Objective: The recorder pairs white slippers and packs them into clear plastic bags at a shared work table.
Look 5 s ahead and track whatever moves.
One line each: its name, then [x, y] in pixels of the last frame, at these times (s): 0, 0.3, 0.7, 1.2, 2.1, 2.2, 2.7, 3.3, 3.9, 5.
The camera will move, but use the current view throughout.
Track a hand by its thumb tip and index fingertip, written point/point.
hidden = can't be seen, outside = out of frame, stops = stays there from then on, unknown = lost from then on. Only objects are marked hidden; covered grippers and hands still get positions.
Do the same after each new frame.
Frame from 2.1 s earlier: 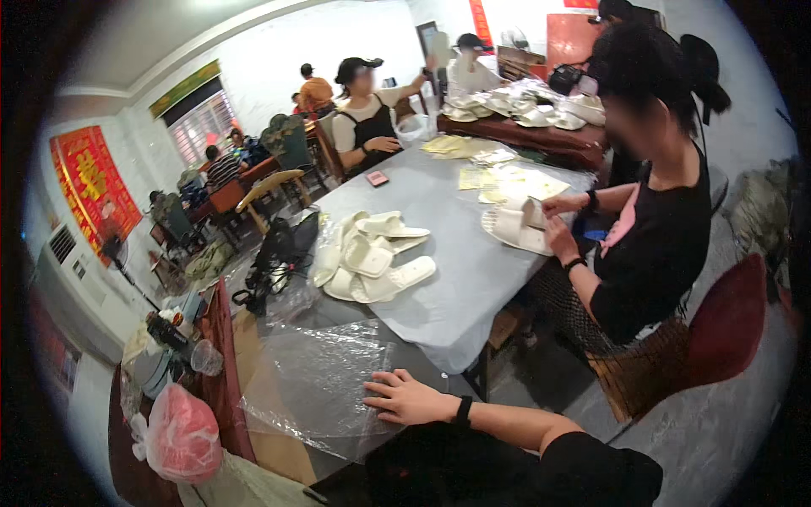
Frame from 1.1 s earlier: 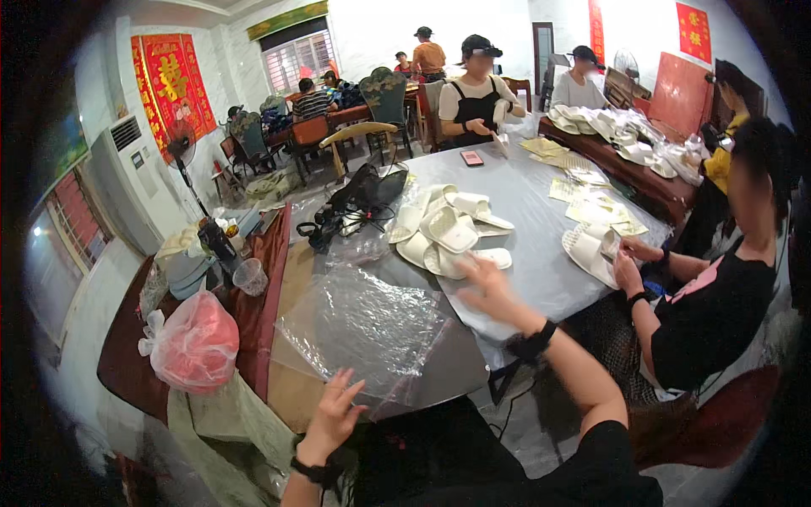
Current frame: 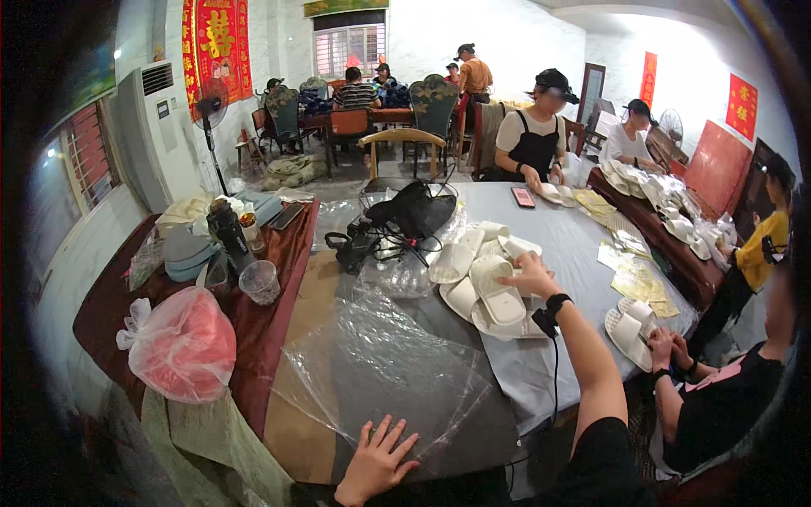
pair of white slippers: [503, 279] [511, 272] [517, 293] [508, 304] [502, 316] [511, 313] [558, 335] [556, 363] [526, 394] [433, 381]
clear plastic bag: [383, 374] [383, 374] [383, 374] [383, 374] [383, 374] [383, 374] [383, 374] [383, 374] [374, 374] [431, 397]
left hand: [418, 462]/[416, 436] [419, 464]/[418, 440] [414, 459]/[412, 433] [409, 452]/[412, 429] [410, 456]/[418, 441] [408, 452]/[415, 436] [392, 449]/[409, 435] [397, 448]/[403, 431] [388, 443]/[411, 421] [449, 472]/[477, 448]
right hand: [499, 280]/[514, 266] [508, 270]/[513, 260] [527, 292]/[533, 269] [505, 312]/[516, 276] [491, 325]/[497, 304] [496, 315]/[505, 300] [553, 344]/[553, 332] [558, 365]/[556, 362] [546, 402]/[535, 385] [441, 393]/[440, 381]

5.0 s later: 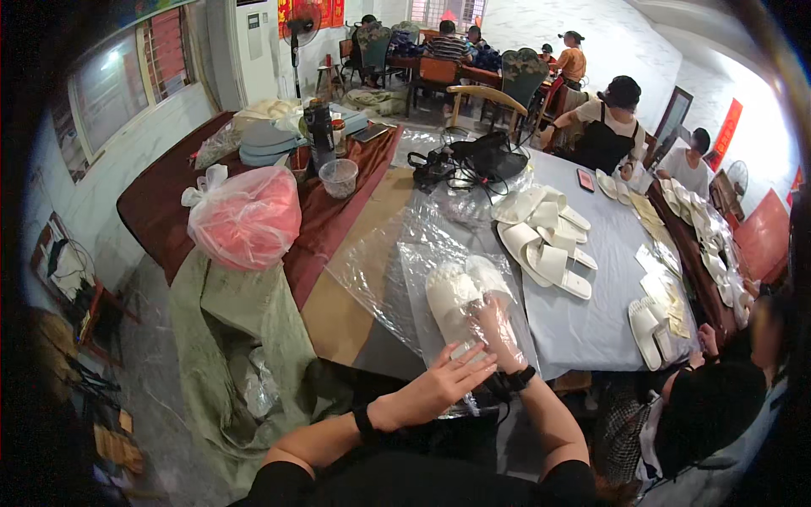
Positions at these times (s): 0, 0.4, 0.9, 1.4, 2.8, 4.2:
pair of white slippers: [468, 302] [461, 296] [459, 296] [459, 296] [462, 302] [496, 284]
clear plastic bag: [461, 317] [461, 316] [455, 327] [458, 328] [457, 308] [490, 287]
left hand: [460, 386]/[494, 366] [441, 403]/[474, 388] [431, 379]/[443, 348] [403, 395]/[436, 371] [416, 352]/[406, 361] [269, 374]/[274, 381]
right hand: [469, 318]/[471, 309] [445, 307]/[454, 290] [483, 391]/[481, 358] [539, 345]/[527, 334] [454, 381]/[449, 335] [538, 303]/[518, 312]

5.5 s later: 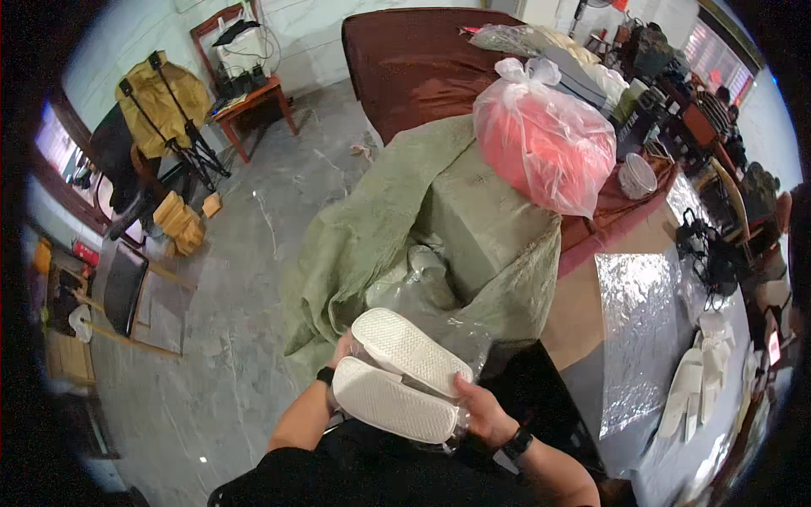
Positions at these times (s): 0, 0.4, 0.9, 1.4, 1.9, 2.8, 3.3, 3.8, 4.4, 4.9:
pair of white slippers: [403, 375] [388, 364] [401, 249] [403, 244] hidden hidden hidden hidden hidden hidden
clear plastic bag: [418, 370] [401, 360] [415, 257] [404, 242] hidden hidden hidden hidden hidden hidden
pair of white slippers: [684, 395] [684, 395] [684, 395] [684, 395] [684, 395] [684, 395] [684, 395] [684, 395] [685, 371] [688, 382]
left hand: [347, 327]/[372, 327] [344, 330]/[353, 335] [382, 255]/[389, 252] [400, 271]/[394, 256] [403, 274]/[407, 264] [477, 272]/[479, 264] [473, 273]/[469, 267] [372, 310]/[365, 306] [486, 380]/[502, 373] [584, 404]/[612, 391]
right hand: [457, 373]/[437, 376] [448, 361]/[425, 367] [478, 375]/[453, 378] [498, 381]/[480, 377] [577, 417]/[583, 404] [577, 410]/[603, 391] [577, 394]/[602, 378] [574, 408]/[603, 386] [671, 379]/[673, 371] [678, 391]/[683, 377]

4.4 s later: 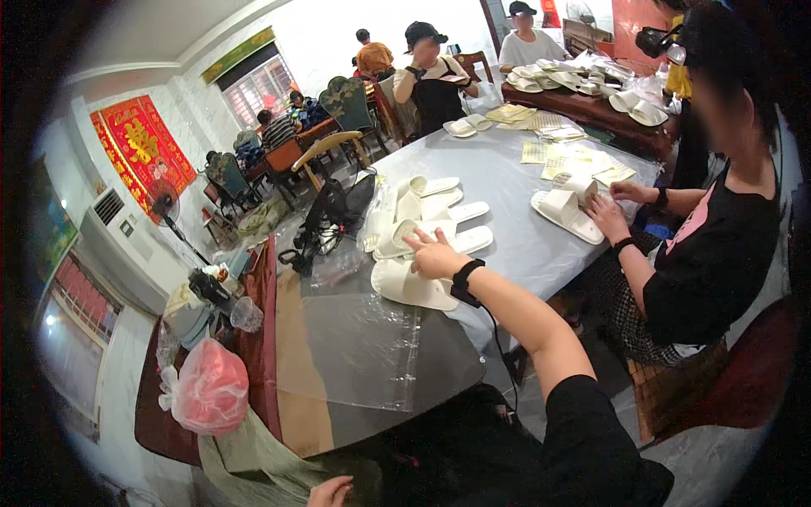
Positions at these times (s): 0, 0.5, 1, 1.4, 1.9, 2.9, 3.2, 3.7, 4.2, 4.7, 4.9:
pair of white slippers: [413, 264] [412, 266] [440, 301] [433, 329] [422, 332] [424, 327] [421, 332] [431, 316] [414, 389] [383, 379] [381, 355]
clear plastic bag: [355, 349] [355, 349] [355, 349] [355, 349] [355, 349] [355, 349] [355, 349] [355, 349] [343, 359] [365, 368] [386, 369]
left hand: [350, 490]/[352, 476] [400, 406]/[390, 380] [377, 431]/[383, 410] [394, 425]/[394, 401] [387, 427]/[390, 404] [374, 430]/[381, 406] [367, 439]/[379, 415] [368, 426]/[379, 403] [369, 412]/[371, 383] [401, 416]/[407, 378] [422, 423]/[430, 387]
right hand: [423, 276]/[418, 274] [427, 275]/[413, 270] [451, 320]/[452, 315] [446, 333]/[443, 335] [440, 320]/[436, 323] [471, 326]/[459, 330] [436, 346]/[421, 352] [463, 326]/[450, 321] [455, 393]/[442, 390] [412, 385]/[397, 373] [406, 358]/[387, 344]

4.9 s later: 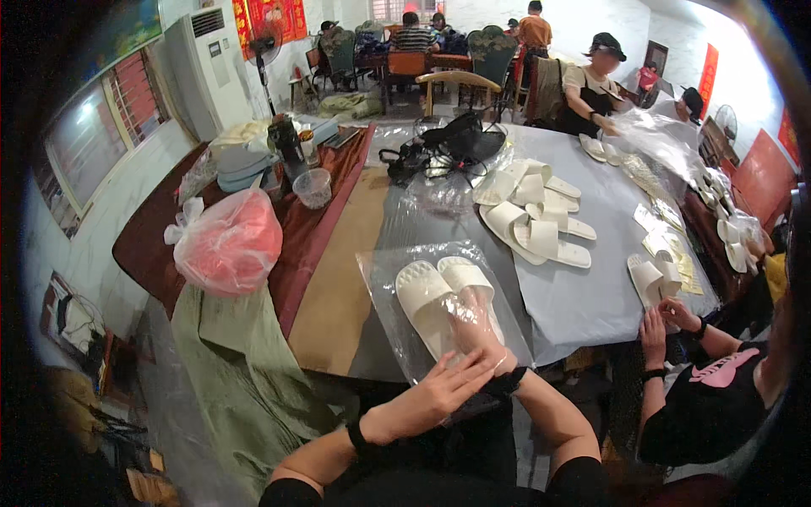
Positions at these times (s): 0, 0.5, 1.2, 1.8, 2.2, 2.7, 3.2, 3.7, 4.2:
pair of white slippers: [449, 311] [446, 296] [450, 298] [440, 304] [441, 304] [442, 312] [410, 336] [194, 412] [291, 407]
clear plastic bag: [437, 323] [440, 329] [445, 331] [429, 332] [430, 308] [428, 311] [414, 351] [183, 406] [290, 400]
left hand: [458, 396]/[492, 370] [425, 409]/[456, 390] [397, 388]/[423, 377] [380, 388]/[388, 374] [371, 356]/[367, 330] [420, 388]/[440, 344] [379, 386]/[397, 360] [181, 433]/[180, 425] [276, 381]/[273, 375]
right hand: [454, 322]/[447, 300] [450, 334]/[438, 304] [538, 334]/[517, 312] [507, 371]/[493, 364] [495, 344]/[501, 325] [478, 356]/[477, 348] [488, 355]/[482, 356] [487, 343]/[484, 343] [492, 341]/[490, 341]

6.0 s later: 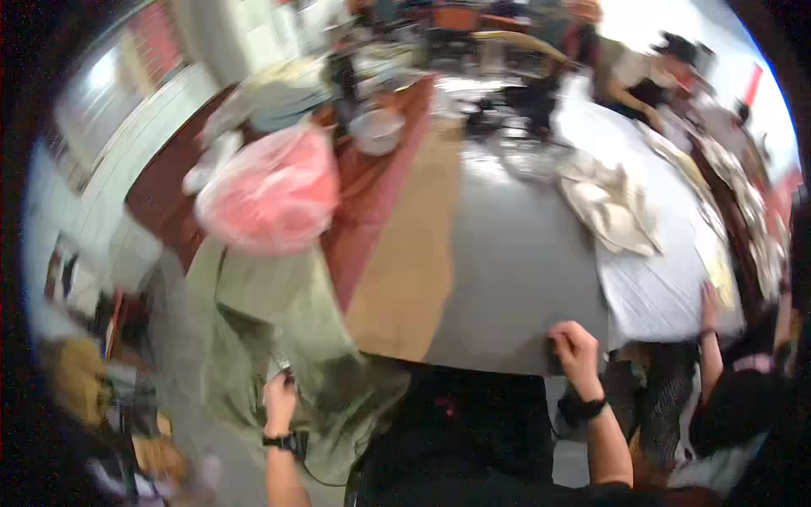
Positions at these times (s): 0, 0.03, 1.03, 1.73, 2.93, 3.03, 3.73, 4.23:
left hand: [292, 386]/[291, 374] [283, 379]/[283, 373] [465, 337]/[463, 305] [469, 343]/[468, 312] [460, 346]/[461, 313] [459, 347]/[459, 313] [473, 346]/[476, 315] [471, 356]/[470, 323]
right hand: [562, 335]/[559, 333] [554, 333]/[551, 331] [580, 328]/[578, 308] [598, 201]/[589, 182] [697, 243]/[701, 229] [714, 268]/[731, 255] [720, 270]/[726, 254] [578, 176]/[575, 168]

